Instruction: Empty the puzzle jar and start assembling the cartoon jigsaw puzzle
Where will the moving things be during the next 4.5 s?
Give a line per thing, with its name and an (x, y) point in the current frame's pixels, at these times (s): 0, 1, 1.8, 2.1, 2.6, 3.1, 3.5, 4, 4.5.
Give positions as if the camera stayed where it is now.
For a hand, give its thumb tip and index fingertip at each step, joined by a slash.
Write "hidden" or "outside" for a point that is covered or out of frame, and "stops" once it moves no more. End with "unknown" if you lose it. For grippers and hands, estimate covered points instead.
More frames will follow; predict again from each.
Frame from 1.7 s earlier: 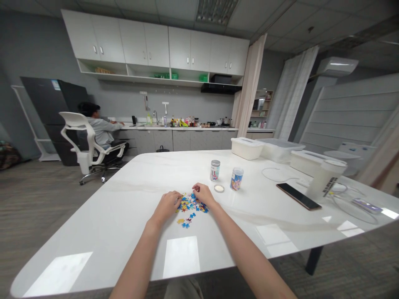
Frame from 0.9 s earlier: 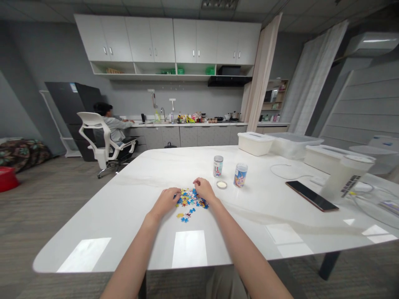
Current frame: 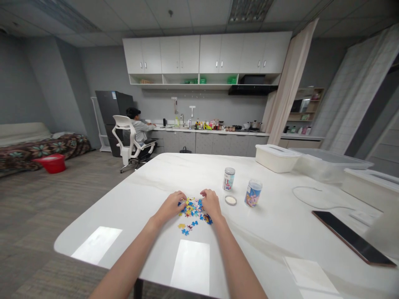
left hand: (185, 203)/(187, 203) (184, 199)/(187, 200) (188, 199)/(187, 202) (185, 202)/(186, 204) (185, 207)/(190, 208) (183, 205)/(184, 208) (182, 210)/(186, 211) (182, 207)/(186, 206) (183, 210)/(185, 211)
right hand: (208, 199)/(200, 195) (215, 196)/(208, 196) (217, 200)/(212, 199) (217, 205)/(213, 204) (215, 208)/(210, 206) (212, 208)/(207, 208) (197, 218)/(191, 216) stops

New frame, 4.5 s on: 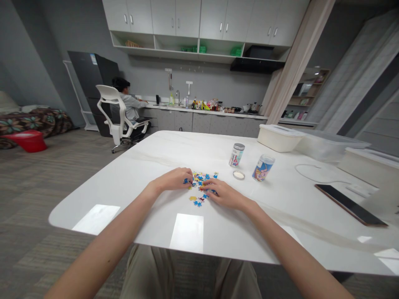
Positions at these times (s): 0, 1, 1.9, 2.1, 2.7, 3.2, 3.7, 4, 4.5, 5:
cartoon picture sheet: (262, 169) (262, 169) (262, 169) (262, 169) (262, 169) (262, 169) (262, 169) (262, 169) (262, 169) (244, 170)
pile of colorful jigsaw pieces: (198, 184) (199, 184) (200, 183) (201, 183) (202, 183) (203, 183) (203, 183) (209, 185) (214, 185) (217, 184)
left hand: (190, 185)/(192, 186) (189, 184)/(189, 185) (192, 188)/(186, 187) (195, 196)/(189, 190) (198, 195)/(199, 196) (198, 194)/(197, 194) (193, 189)/(195, 190) (195, 185)/(197, 185) (193, 185)/(198, 183) (195, 186)/(202, 182)
right hand: (207, 193)/(200, 191) (207, 193)/(201, 193) (208, 194)/(200, 193) (208, 193)/(201, 193) (208, 192)/(203, 193) (205, 193)/(202, 192) (212, 185)/(210, 185) (222, 179)/(218, 179) (225, 178)/(222, 176) (252, 163)/(255, 152)

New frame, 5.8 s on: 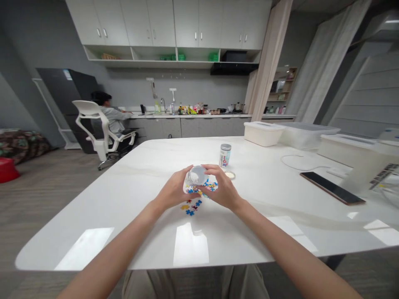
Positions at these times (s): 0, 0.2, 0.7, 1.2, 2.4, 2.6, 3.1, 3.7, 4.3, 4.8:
clear plastic puzzle jar: (198, 177) (194, 182) (192, 184) (192, 182) (179, 174) (168, 166) (157, 170) (175, 161) stops
cartoon picture sheet: (198, 176) (195, 181) (195, 183) (194, 182) (201, 174) (214, 167) (201, 183) (205, 197) (208, 193) (199, 175)
left hand: (197, 193)/(195, 169) (200, 195)/(199, 179) (198, 191)/(198, 175) (190, 188)/(194, 176) (176, 179)/(180, 168) (171, 176)/(163, 167) (168, 177)/(158, 171) (170, 175)/(169, 168) (202, 198)/(202, 184) (189, 173)/(178, 168)
right hand: (199, 186)/(203, 175) (196, 195)/(205, 179) (202, 199)/(198, 181) (205, 186)/(194, 180) (219, 173)/(218, 174) (232, 162)/(234, 163) (205, 179)/(201, 180) (204, 186)/(206, 186) (207, 171)/(209, 174) (210, 166)/(210, 170)

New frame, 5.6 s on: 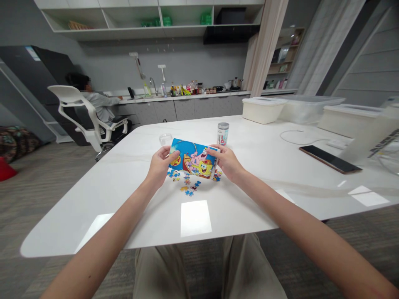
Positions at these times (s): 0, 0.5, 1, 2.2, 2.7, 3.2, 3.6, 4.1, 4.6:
left hand: (181, 153)/(176, 150) (179, 151)/(173, 148) (178, 150)/(175, 149) (185, 154)/(184, 156) (189, 165)/(186, 158) (189, 162)/(186, 155) (184, 154)/(184, 155) (187, 157)/(184, 155) (188, 158)/(186, 156)
right hand: (205, 150)/(208, 149) (203, 154)/(204, 151) (203, 154)/(203, 151) (200, 157)/(201, 153) (201, 157)/(200, 155) (201, 160)/(199, 157) (201, 160)/(198, 156) (199, 160)/(197, 157) (197, 161)/(196, 157)

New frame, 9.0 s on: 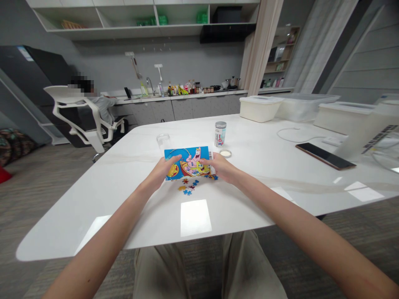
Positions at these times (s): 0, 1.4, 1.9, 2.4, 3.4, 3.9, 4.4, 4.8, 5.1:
cartoon picture sheet: (188, 163) (179, 155) (148, 162) (142, 173) (132, 174) stops
pile of colorful jigsaw pieces: (191, 183) (191, 183) (191, 183) (191, 183) (191, 183) (188, 170) stops
left hand: (183, 156)/(184, 156) (168, 149)/(169, 149) (145, 158)/(143, 155) (134, 168)/(124, 167) (171, 162)/(172, 161) unknown
right hand: (196, 161)/(195, 157) (200, 160)/(202, 155) (207, 158)/(208, 153) (207, 157)/(209, 152) (205, 159)/(206, 154) (198, 166)/(199, 157) (200, 167)/(201, 158) (197, 171)/(195, 163) (200, 168)/(200, 161)

